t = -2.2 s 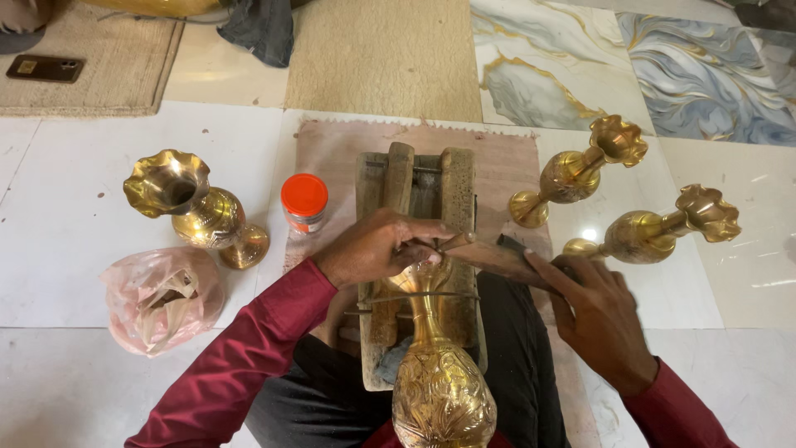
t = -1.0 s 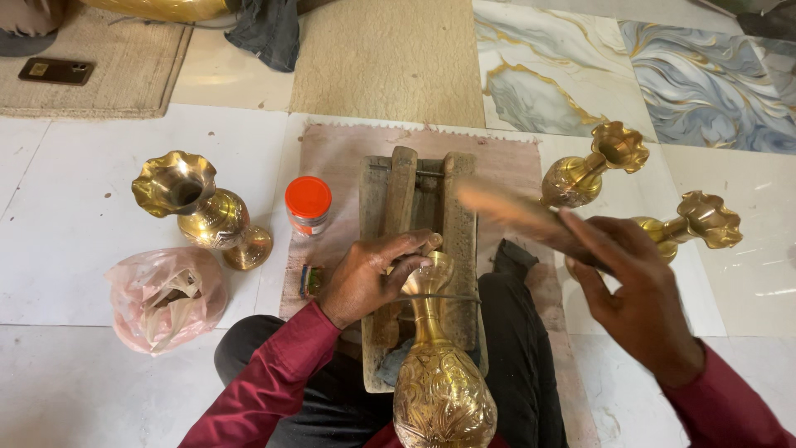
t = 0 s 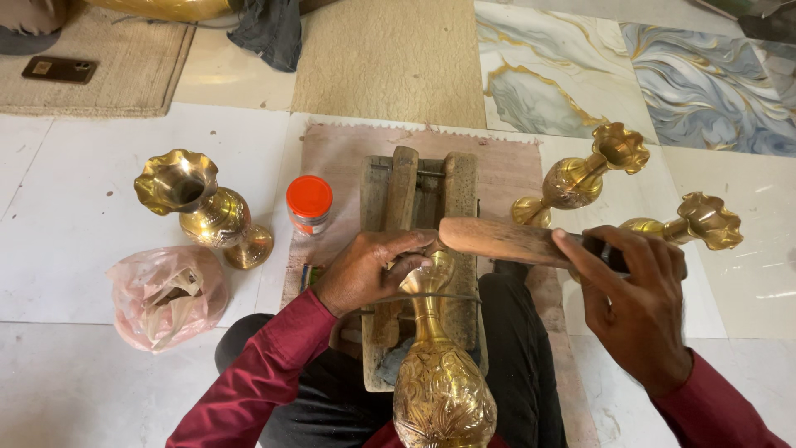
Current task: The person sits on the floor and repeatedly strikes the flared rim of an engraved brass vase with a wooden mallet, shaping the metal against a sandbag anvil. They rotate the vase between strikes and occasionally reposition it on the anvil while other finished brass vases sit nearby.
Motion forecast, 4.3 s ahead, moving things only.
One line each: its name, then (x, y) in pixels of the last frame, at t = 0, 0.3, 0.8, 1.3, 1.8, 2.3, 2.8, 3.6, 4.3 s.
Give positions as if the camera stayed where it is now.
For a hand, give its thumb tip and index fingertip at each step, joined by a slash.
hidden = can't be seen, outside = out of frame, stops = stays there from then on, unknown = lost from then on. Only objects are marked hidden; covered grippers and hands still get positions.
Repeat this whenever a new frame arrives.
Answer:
wooden mallet stick: (529, 245) (563, 237) (525, 249) (537, 252) (513, 272) (550, 244) (508, 275) (548, 243) (514, 253)
small metal chisel: (429, 246) (436, 248) (433, 249) (438, 247) (449, 246) (454, 240) (419, 233) (433, 250) (424, 246)
left hand: (427, 266)/(438, 236) (423, 270)/(443, 242) (422, 264)/(445, 236) (422, 263)/(451, 240) (433, 260)/(458, 231) (439, 260)/(461, 229) (416, 255)/(431, 223) (414, 266)/(441, 246) (408, 265)/(428, 241)
right hand: (578, 267)/(562, 236) (574, 273)/(587, 223) (576, 276)/(557, 241) (578, 284)/(570, 249) (548, 310)/(534, 264) (584, 283)/(588, 244) (541, 312)/(529, 265) (565, 278)/(572, 228) (561, 283)/(541, 242)

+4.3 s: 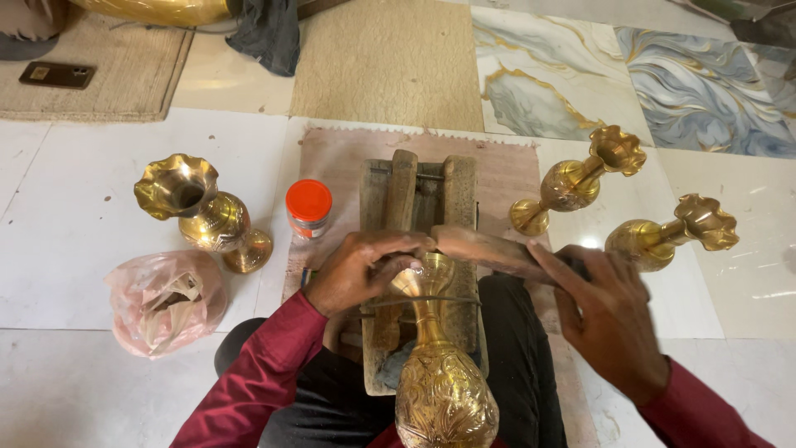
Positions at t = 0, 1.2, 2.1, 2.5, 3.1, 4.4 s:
wooden mallet stick: (512, 255) (501, 236) (493, 250) (522, 241) (511, 257) (499, 285)
small metal chisel: (423, 249) (402, 259) (406, 260) (408, 261) (407, 261) (424, 260)
left hand: (408, 267)/(427, 244) (407, 272)/(409, 254) (403, 274)/(411, 256) (402, 274)/(413, 255) (408, 272)/(416, 256) (417, 277)/(429, 250)
right hand: (560, 285)/(540, 244) (547, 269)/(527, 215) (555, 265)/(525, 234) (552, 270)/(546, 221) (555, 275)/(546, 239) (526, 327)/(529, 283)

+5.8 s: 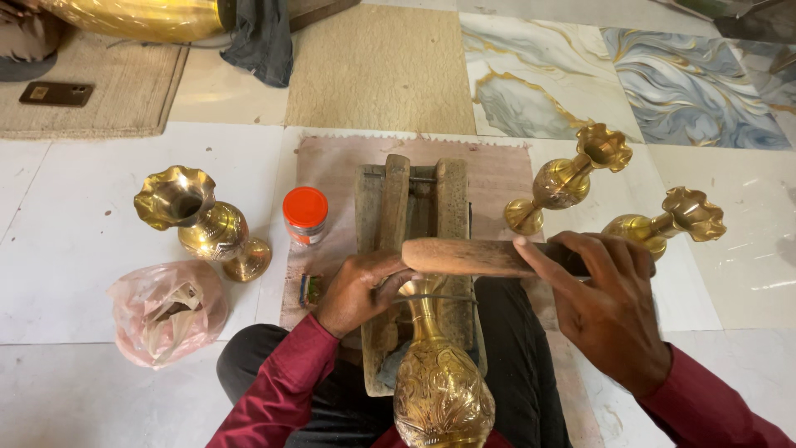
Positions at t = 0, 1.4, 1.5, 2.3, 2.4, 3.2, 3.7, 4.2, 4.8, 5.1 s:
wooden mallet stick: (498, 258) (486, 257) (486, 261) (474, 261) (450, 274) (467, 259) (470, 252) (459, 261) (450, 264) (503, 308)
small metal chisel: hidden hidden hidden hidden hidden hidden hidden hidden (333, 286) (317, 358)
left hand: (414, 281)/(422, 267) (397, 280)/(401, 264) (399, 280)/(401, 267) (386, 290)/(387, 277) (381, 296)/(382, 278) (381, 292)/(381, 282) (385, 290)/(383, 280) (381, 293)/(380, 281) (364, 291)/(361, 281) (339, 351)/(315, 343)
right hand: (561, 282)/(528, 246) (553, 284)/(513, 246) (529, 289)/(515, 234) (527, 280)/(480, 249) (517, 285)/(480, 248) (511, 267)/(454, 248) (495, 268)/(445, 243) (481, 276)/(432, 251) (519, 286)/(478, 249) (489, 364)/(489, 343)

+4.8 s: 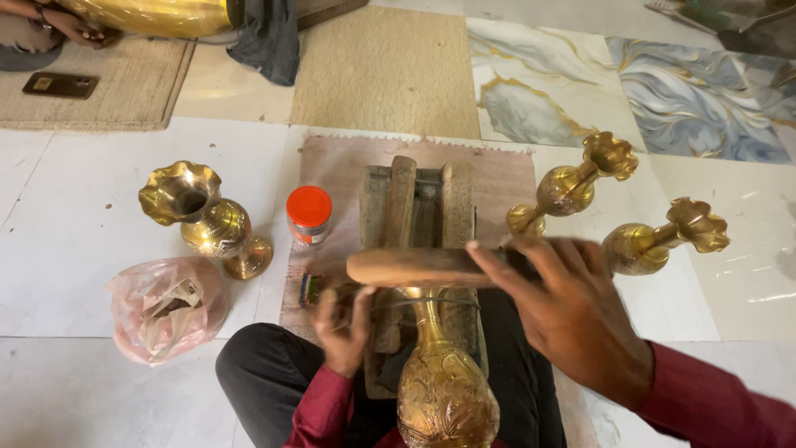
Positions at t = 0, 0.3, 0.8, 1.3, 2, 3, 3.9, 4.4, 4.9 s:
wooden mallet stick: (454, 268) (503, 314) (492, 332) (482, 342) (461, 360) (503, 271) (521, 223) (532, 219) (575, 267)
small metal chisel: (333, 286) (316, 358) (321, 359) (317, 317) (333, 318) (412, 242) (419, 244) (428, 243) (453, 249)
engraved brass vase: (444, 377) (439, 373) (433, 376) (436, 372) (421, 385) stops
left hand: (365, 292)/(362, 282) (338, 352)/(314, 343) (349, 357)/(325, 343) (354, 321)/(326, 301) (361, 327)/(343, 304) (417, 263)/(414, 225) (422, 267)/(419, 233) (426, 266)/(428, 229) (436, 265)/(465, 237)
right hand: (522, 292)/(483, 253) (489, 369)/(488, 348) (484, 389)/(466, 368) (490, 380)/(470, 386) (465, 405)/(442, 407) (543, 305)/(526, 263) (571, 268)/(557, 210) (572, 267)/(559, 214) (563, 310)/(584, 261)

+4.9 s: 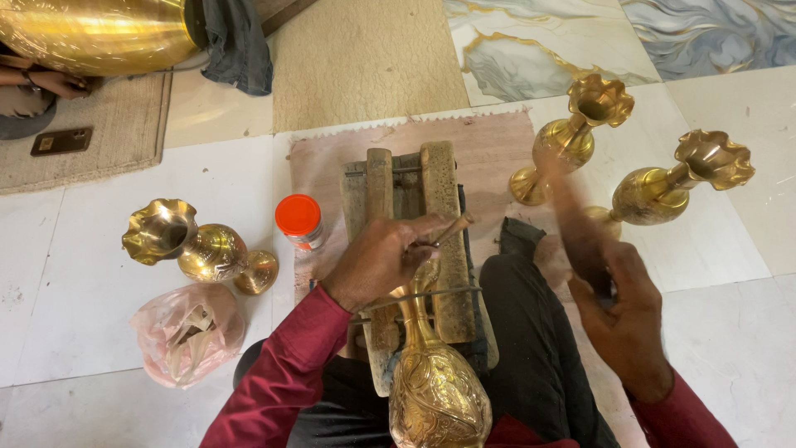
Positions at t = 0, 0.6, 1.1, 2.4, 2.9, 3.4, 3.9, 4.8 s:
wooden mallet stick: (577, 230) (501, 287) (530, 236) (507, 235) (520, 229) (447, 190) (471, 187) (587, 226)
small metal chisel: (448, 233) (457, 241) (453, 235) (392, 270) (377, 250) (376, 248) (387, 248) (445, 241)
left hand: (433, 252)/(458, 219) (435, 255)/(469, 224) (441, 256)/(460, 222) (403, 265)/(401, 258) (401, 258)/(391, 250) (400, 259)/(383, 237) (403, 259)/(395, 234) (435, 263)/(454, 231)
right hand: (571, 278)/(584, 224) (542, 324)/(526, 277) (567, 273)/(574, 224) (563, 266)/(536, 228) (543, 251)/(504, 219) (535, 220)/(472, 180) (548, 226)/(514, 180) (571, 280)/(582, 233)

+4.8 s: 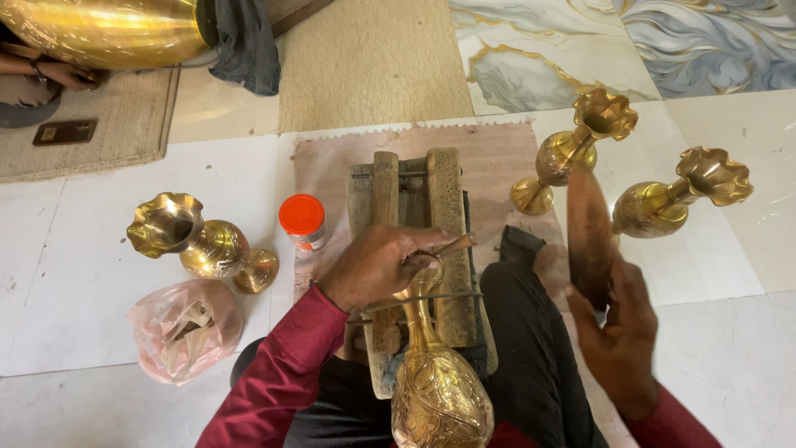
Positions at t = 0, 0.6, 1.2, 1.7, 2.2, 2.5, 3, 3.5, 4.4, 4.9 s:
wooden mallet stick: (588, 236) (537, 249) (523, 206) (501, 235) (511, 230) (458, 202) (468, 197) (487, 200) (528, 243) (515, 190)
small metal chisel: (448, 246) (452, 250) (415, 244) (396, 270) (367, 259) (368, 257) (374, 247) (405, 235) (434, 242) (405, 242)
left hand: (437, 268)/(456, 236) (430, 262)/(461, 234) (417, 266)/(419, 233) (404, 279)/(399, 267) (391, 262)/(376, 253) (393, 264)/(376, 252) (397, 261)/(377, 244) (410, 262)/(406, 225) (415, 266)/(434, 232) (408, 266)/(406, 229)
right hand: (571, 289)/(584, 243) (565, 288)/(577, 245) (566, 248)/(544, 201) (558, 255)/(539, 219) (533, 254)/(487, 221) (527, 227)/(469, 187) (526, 219)/(460, 184) (555, 243)/(518, 194) (552, 286)/(548, 234) (560, 234)/(529, 188)

